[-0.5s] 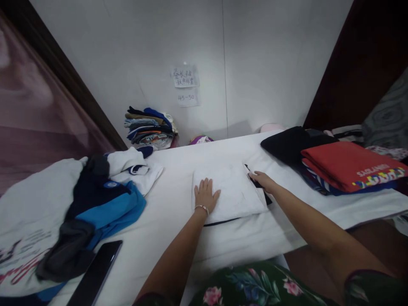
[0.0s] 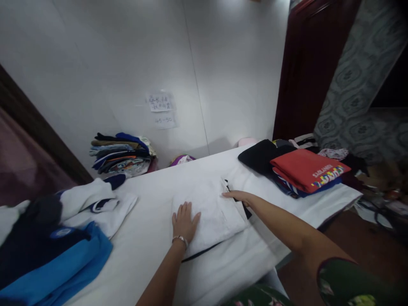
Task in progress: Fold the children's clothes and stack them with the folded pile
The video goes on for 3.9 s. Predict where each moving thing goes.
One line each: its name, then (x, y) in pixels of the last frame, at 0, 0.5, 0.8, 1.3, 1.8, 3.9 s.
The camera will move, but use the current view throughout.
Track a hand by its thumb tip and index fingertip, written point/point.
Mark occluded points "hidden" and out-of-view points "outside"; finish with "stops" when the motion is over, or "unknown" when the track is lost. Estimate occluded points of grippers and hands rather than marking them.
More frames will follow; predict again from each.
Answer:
folded white garment with black trim: (208, 218) (206, 217) (221, 199) (260, 149) hidden (268, 149)
left hand: (197, 214)/(189, 203) (175, 213)/(178, 217) (191, 202)/(200, 202) (238, 154)/(238, 152) (253, 156)/(249, 160) (237, 186)/(236, 186)
right hand: (223, 195)/(222, 199) (224, 195)/(218, 186) (238, 172)/(230, 165) (272, 132)/(267, 125) unknown

